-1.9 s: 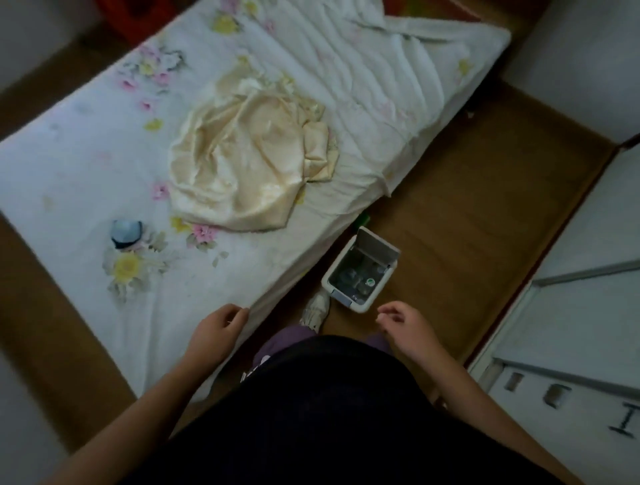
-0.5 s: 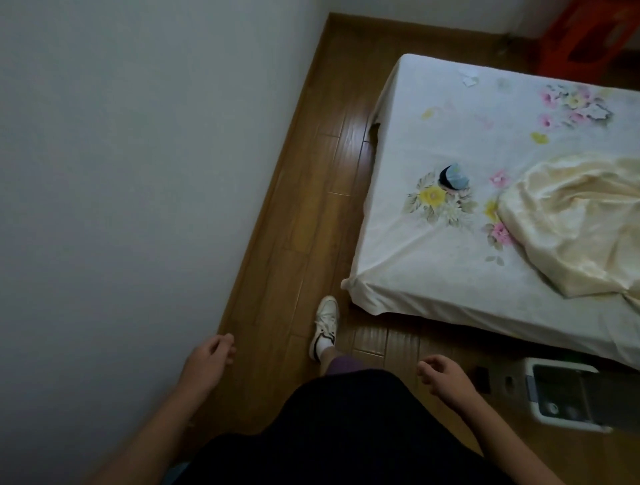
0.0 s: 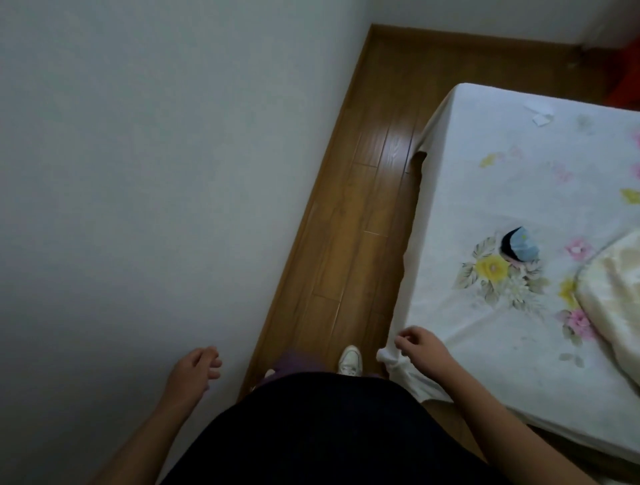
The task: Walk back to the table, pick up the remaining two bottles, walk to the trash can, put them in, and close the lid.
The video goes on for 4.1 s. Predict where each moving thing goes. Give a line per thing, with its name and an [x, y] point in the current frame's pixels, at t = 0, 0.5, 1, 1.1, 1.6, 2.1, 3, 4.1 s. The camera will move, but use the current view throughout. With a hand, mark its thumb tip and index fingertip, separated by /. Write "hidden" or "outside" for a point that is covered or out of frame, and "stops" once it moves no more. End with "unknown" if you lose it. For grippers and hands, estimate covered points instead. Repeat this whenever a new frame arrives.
left hand: [213, 352]/[220, 363] [263, 207]/[266, 215] [318, 97]/[318, 106] [320, 86]/[320, 95] [343, 29]/[345, 35] outside outside outside
right hand: [393, 338]/[395, 340] [400, 223]/[400, 228] [443, 171]/[440, 176] [446, 145]/[442, 150] [454, 1]/[451, 4] [485, 10]/[481, 12] outside outside

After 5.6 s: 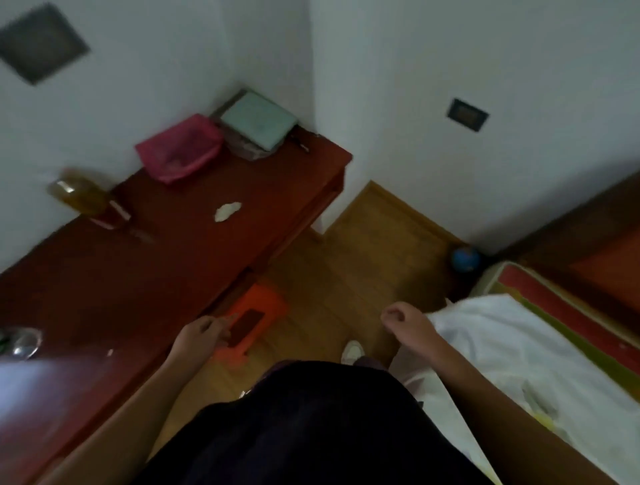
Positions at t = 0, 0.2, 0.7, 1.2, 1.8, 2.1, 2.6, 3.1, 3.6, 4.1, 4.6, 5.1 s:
clear water bottle with green label: [14, 343] [14, 343] [14, 343] [14, 343] outside outside [19, 483] outside outside outside outside outside
amber tea bottle with white cap: [90, 199] [90, 199] [90, 199] [90, 199] [81, 203] [84, 207] [86, 300] [153, 425] outside outside outside outside
left hand: [224, 318]/[231, 329] [188, 324]/[199, 331] [96, 326]/[112, 327] outside outside outside [31, 438]/outside outside outside outside outside outside
right hand: [380, 313]/[380, 311] [337, 270]/[337, 268] [223, 229]/[225, 226] [105, 220]/[114, 212] [44, 225]/[59, 191] [43, 220]/[52, 193] [55, 316]/[34, 296] [143, 449]/[114, 455] outside outside outside outside

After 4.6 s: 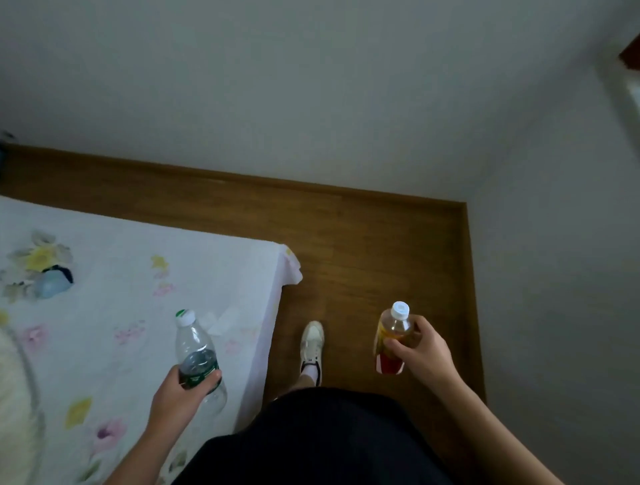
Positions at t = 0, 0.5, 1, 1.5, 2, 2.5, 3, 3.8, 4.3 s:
clear water bottle with green label: [199, 362] [262, 181] [247, 146] [193, 154] [124, 116] [76, 103] [1, 117] outside outside
amber tea bottle with white cap: [392, 339] [424, 250] [378, 143] [283, 89] [242, 73] [142, 55] [57, 44] outside outside
left hand: [221, 372]/[203, 368] [277, 196]/[264, 188] [266, 156]/[250, 160] [213, 151]/[202, 174] [146, 114]/[134, 134] [91, 93]/[90, 124] [16, 104]/[25, 136] outside outside
right hand: [386, 343]/[401, 320] [415, 245]/[432, 236] [372, 140]/[380, 133] [277, 86]/[276, 78] [237, 74]/[234, 65] [132, 47]/[134, 51] [44, 36]/[48, 43] outside outside

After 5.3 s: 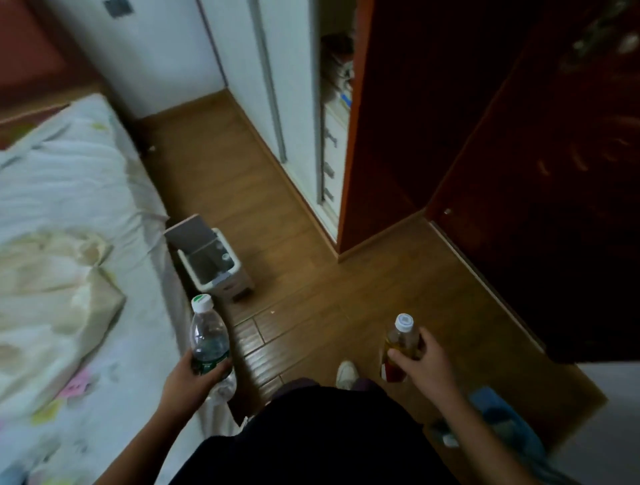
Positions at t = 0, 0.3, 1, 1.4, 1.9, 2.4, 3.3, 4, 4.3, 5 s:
clear water bottle with green label: [211, 346] [144, 366] [59, 241] [59, 203] [95, 204] [157, 234] hidden [166, 228] hidden hidden
amber tea bottle with white cap: [399, 348] [321, 269] [246, 207] [213, 179] [176, 197] [191, 230] [189, 255] [177, 248] [177, 248] hidden
gray lid of white trash can: [189, 234] [189, 234] [189, 234] [189, 234] [189, 234] [189, 234] [189, 234] [159, 224] [168, 236] [195, 258]
left hand: [232, 364]/[217, 354] [184, 380]/[165, 390] [108, 265]/[100, 282] [107, 235]/[95, 246] [137, 230]/[126, 241] [184, 249]/[172, 251] [179, 285]/[181, 286] [164, 286]/[168, 290] [164, 286]/[168, 291] [191, 317]/[195, 321]
right hand: [386, 354]/[403, 333] [316, 279]/[325, 253] [243, 217]/[255, 199] [204, 186]/[221, 178] [172, 204]/[184, 194] [191, 236]/[196, 227] [188, 260]/[192, 252] [159, 218]/[158, 215] [174, 235]/[175, 232] [223, 286]/[211, 272]

